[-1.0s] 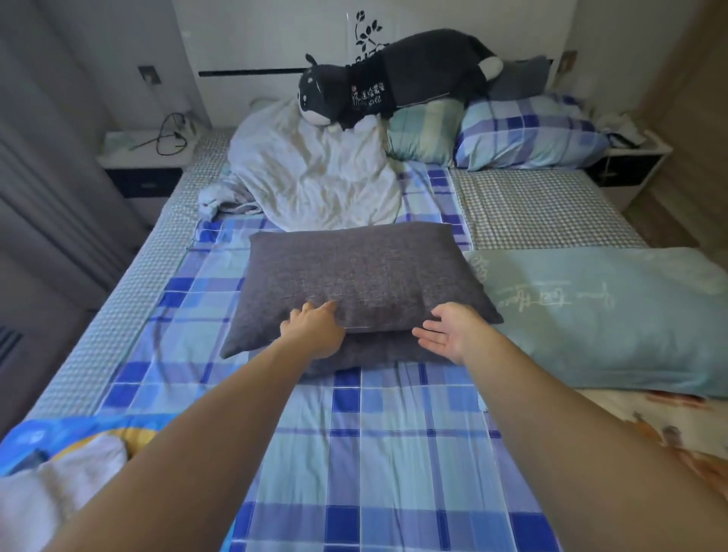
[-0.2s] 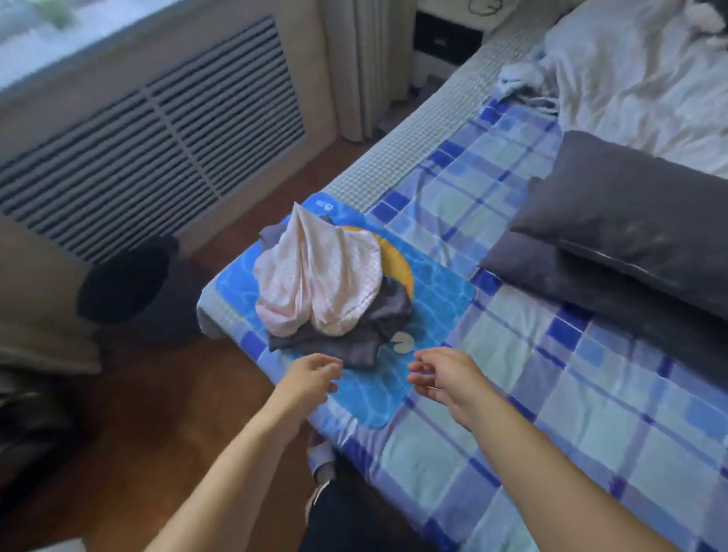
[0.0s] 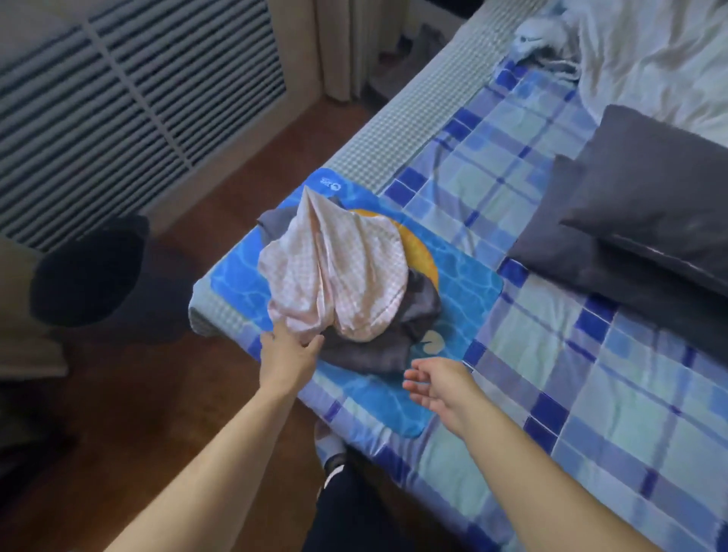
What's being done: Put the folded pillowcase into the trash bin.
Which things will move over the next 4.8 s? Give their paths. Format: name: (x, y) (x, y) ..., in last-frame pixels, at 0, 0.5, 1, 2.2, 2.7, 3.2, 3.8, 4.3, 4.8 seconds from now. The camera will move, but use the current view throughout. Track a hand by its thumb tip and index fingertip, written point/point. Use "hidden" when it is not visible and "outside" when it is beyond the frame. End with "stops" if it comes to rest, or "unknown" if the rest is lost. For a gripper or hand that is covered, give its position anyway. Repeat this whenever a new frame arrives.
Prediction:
pink checked pillowcase: (333, 273) (342, 262) (258, 273) hidden (133, 289) (133, 289) (133, 289) (133, 289) hidden
dark gray pillowcase: (358, 351) (358, 351) (358, 351) (358, 351) (358, 351) (358, 351) (247, 316) (224, 286) (56, 239)
dark gray pillowcase: (420, 302) (420, 302) (420, 302) (420, 302) (420, 302) (420, 302) (420, 302) (394, 316) (269, 255)
left hand: (320, 339)/(284, 319) (278, 262)/(285, 253) (73, 236)/(81, 246) unknown
right hand: (417, 366)/(412, 364) (356, 333)/(389, 287) (384, 312)/(383, 313) (43, 235)/(24, 227) (115, 282)/(102, 280) (349, 305)/(366, 290) (288, 286)/(299, 279) (346, 324)/(346, 316) (205, 250)/(207, 241)

